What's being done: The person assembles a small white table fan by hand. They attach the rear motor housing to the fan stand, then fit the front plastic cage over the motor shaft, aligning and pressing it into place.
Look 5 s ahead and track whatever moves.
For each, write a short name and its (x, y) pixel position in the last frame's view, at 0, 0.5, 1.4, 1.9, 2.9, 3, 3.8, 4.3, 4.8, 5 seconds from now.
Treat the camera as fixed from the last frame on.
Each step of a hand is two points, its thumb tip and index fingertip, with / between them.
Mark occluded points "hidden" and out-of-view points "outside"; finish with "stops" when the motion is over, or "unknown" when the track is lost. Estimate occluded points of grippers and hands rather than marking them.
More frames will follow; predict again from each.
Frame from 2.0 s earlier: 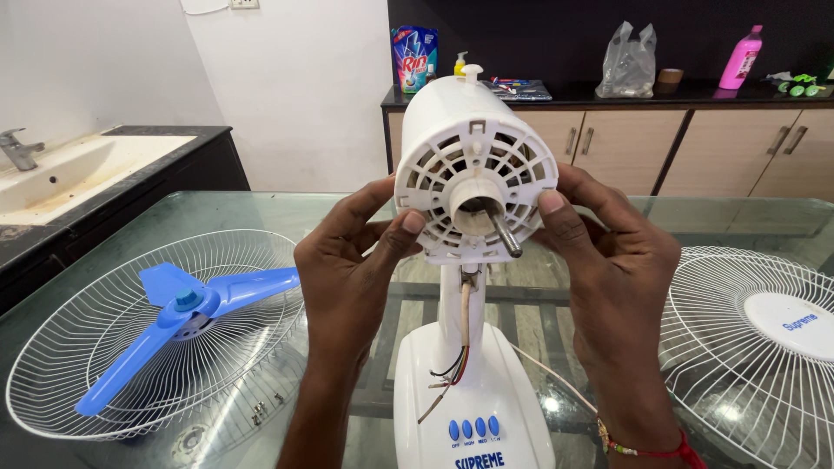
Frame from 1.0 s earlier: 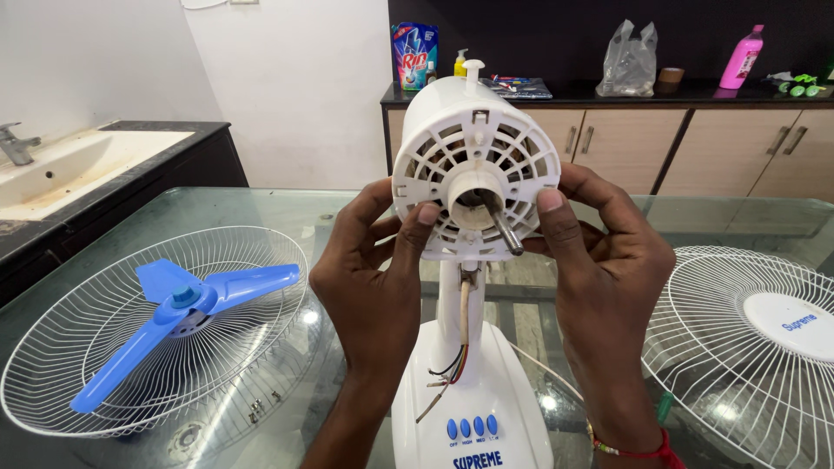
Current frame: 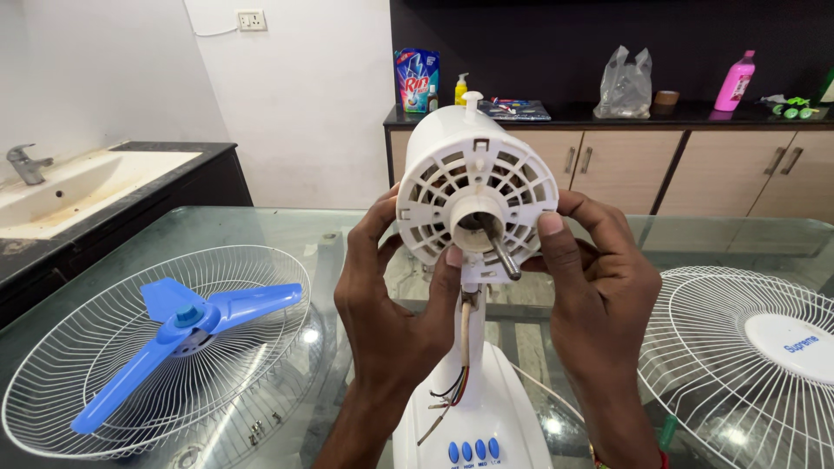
white round vented motor cover: (476, 211) (475, 212) (476, 212) (460, 218) (431, 211) (428, 211) (424, 203) (424, 207) stops
white fan motor housing: (463, 129) (462, 126) (459, 128) (488, 134) (525, 181) (523, 182) (531, 197) (535, 200) stops
left hand: (456, 250)/(401, 197) (455, 250)/(396, 179) (511, 284)/(389, 181) (509, 289)/(373, 181) (470, 292)/(378, 167) (467, 293)/(376, 172) (446, 282)/(398, 179) (427, 267)/(405, 195) (424, 268)/(415, 201) (424, 269)/(401, 190)
right hand: (548, 220)/(546, 196) (545, 217)/(540, 198) (557, 214)/(521, 208) (572, 221)/(536, 210) (514, 249)/(553, 176) (513, 252)/(558, 176) (534, 239)/(545, 188) (534, 244)/(564, 180) (502, 270)/(581, 183) (499, 271)/(577, 187)

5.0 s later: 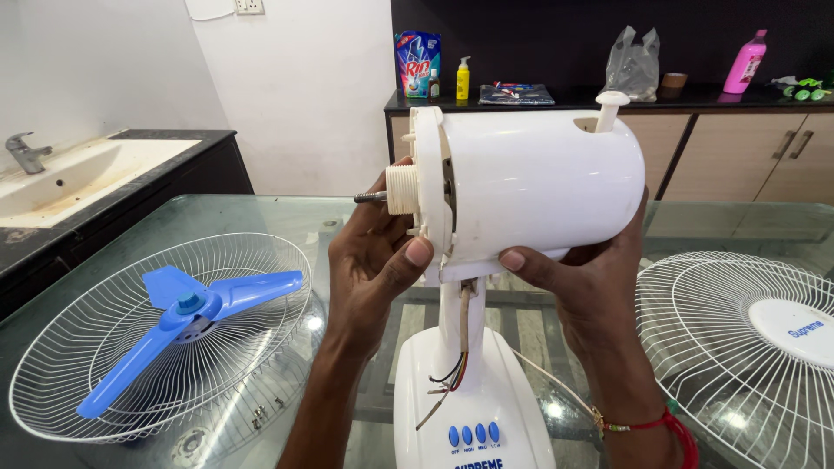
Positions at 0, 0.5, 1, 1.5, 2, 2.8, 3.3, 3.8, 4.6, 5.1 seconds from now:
left hand: (428, 252)/(403, 172) (424, 256)/(402, 170) (430, 257)/(410, 178) (436, 245)/(393, 169) (445, 251)/(393, 166) (439, 251)/(404, 174) (432, 256)/(406, 178) (438, 260)/(405, 175) (448, 245)/(403, 160) (451, 253)/(382, 159)
right hand: (503, 254)/(584, 169) (515, 247)/(564, 167) (510, 246)/(588, 163) (511, 242)/(595, 164) (499, 237)/(612, 167) (553, 217)/(597, 156) (556, 222)/(594, 164) (578, 223)/(583, 175) (547, 210)/(665, 146) (468, 265)/(633, 145)

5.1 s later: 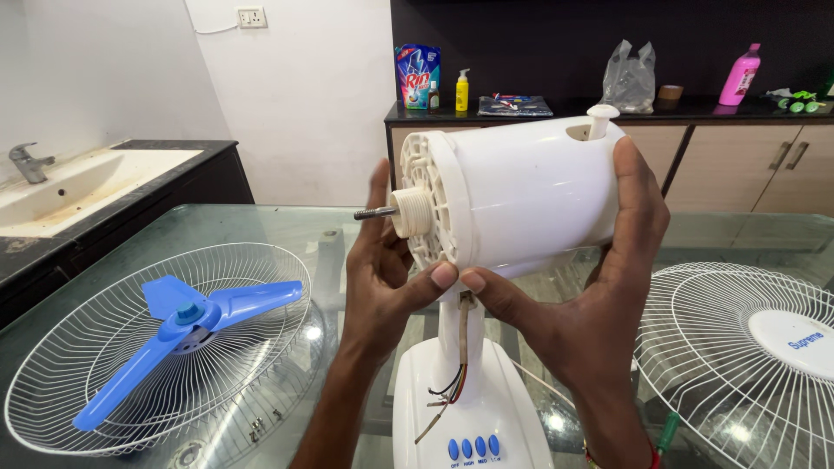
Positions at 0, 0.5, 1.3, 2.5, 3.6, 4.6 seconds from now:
white round vented motor cover: (430, 208) (435, 212) (438, 219) (441, 221) (466, 225) (502, 211)
white fan motor housing: (537, 195) (543, 194) (546, 197) (543, 193) (539, 164) (433, 144)
left hand: (452, 269)/(384, 175) (460, 274)/(408, 176) (465, 273)/(402, 178) (448, 276)/(400, 187) (424, 255)/(420, 196) (465, 256)/(420, 245)
right hand: (469, 280)/(629, 163) (488, 267)/(626, 156) (452, 298)/(632, 157) (447, 314)/(618, 154) (490, 278)/(588, 148) (536, 233)/(544, 187)

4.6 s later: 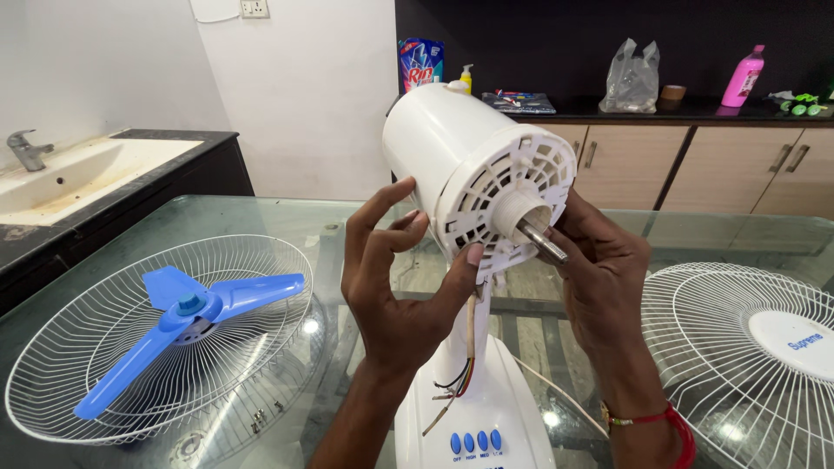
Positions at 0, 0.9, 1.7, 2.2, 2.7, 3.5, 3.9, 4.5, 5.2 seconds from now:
white round vented motor cover: (509, 206) (507, 206) (507, 208) (509, 208) (507, 209) (498, 206) (494, 211) (495, 210) (491, 217)
white fan motor housing: (443, 137) (439, 139) (438, 142) (438, 142) (440, 139) (447, 125) (455, 125) (448, 128) (456, 126)
left hand: (472, 250)/(428, 237) (485, 251)/(435, 223) (476, 256)/(448, 244) (481, 258)/(437, 239) (472, 250)/(427, 212) (458, 241)/(419, 186) (437, 241)/(415, 201) (477, 285)/(453, 243) (468, 280)/(447, 250)
right hand: (543, 229)/(551, 183) (514, 247)/(532, 188) (512, 246)/(530, 187) (513, 246)/(535, 184) (510, 246)/(534, 184) (506, 244)/(534, 185) (530, 237)/(549, 190) (525, 278)/(521, 249) (513, 270)/(524, 261)

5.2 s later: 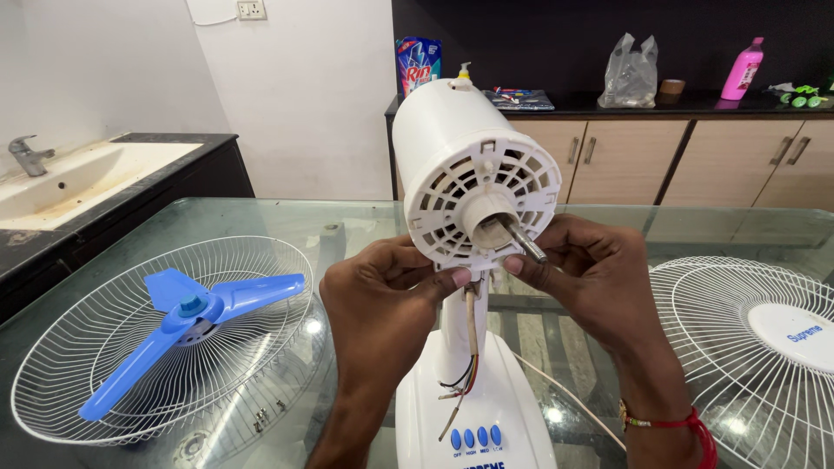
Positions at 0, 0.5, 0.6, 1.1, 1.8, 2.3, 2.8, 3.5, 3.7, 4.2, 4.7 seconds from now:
left hand: (463, 274)/(441, 244) (465, 281)/(422, 221) (467, 281)/(428, 215) (465, 271)/(457, 240) (442, 239)/(408, 197) (431, 225)/(407, 191) (437, 224)/(415, 196) (433, 223)/(403, 160) (425, 220)/(398, 164) (427, 216)/(396, 168) (450, 206)/(407, 147)
right hand: (508, 263)/(520, 255) (506, 259)/(518, 253) (509, 263)/(511, 233) (504, 262)/(515, 249) (552, 221)/(561, 175) (553, 195)/(542, 168) (554, 198)/(554, 169) (542, 218)/(534, 175) (538, 214)/(531, 175) (530, 223)/(542, 163) (536, 201)/(537, 143)

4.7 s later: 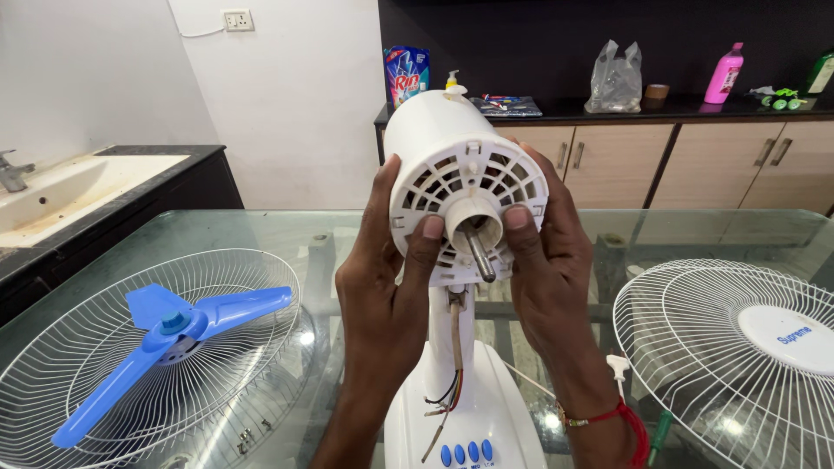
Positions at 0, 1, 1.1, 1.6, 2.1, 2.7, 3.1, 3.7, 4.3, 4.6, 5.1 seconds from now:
white round vented motor cover: (469, 215) (456, 221) (451, 220) (454, 224) (453, 221) (446, 219) (438, 216) (437, 212) (442, 212) (461, 213) (463, 216)
white fan motor housing: (439, 124) (474, 126) (487, 129) (501, 138) (501, 140) (503, 147) (506, 151) (515, 152) (518, 155) (521, 146) (521, 146)
left hand: (435, 221)/(392, 161) (406, 228)/(396, 169) (401, 224)/(392, 168) (429, 250)/(386, 172) (508, 290)/(366, 169) (505, 286)/(347, 172) (499, 288)/(373, 158) (504, 291)/(376, 155) (500, 294)/(381, 154) (500, 316)/(369, 157) (417, 284)/(403, 227)
right hand: (521, 214)/(521, 155) (480, 281)/(537, 146) (483, 284)/(551, 146) (481, 270)/(564, 141) (496, 286)/(562, 143) (522, 235)/(556, 143) (514, 237)/(553, 148) (516, 234)/(559, 152) (524, 232)/(563, 152) (571, 221)/(592, 143) (509, 308)/(519, 264)

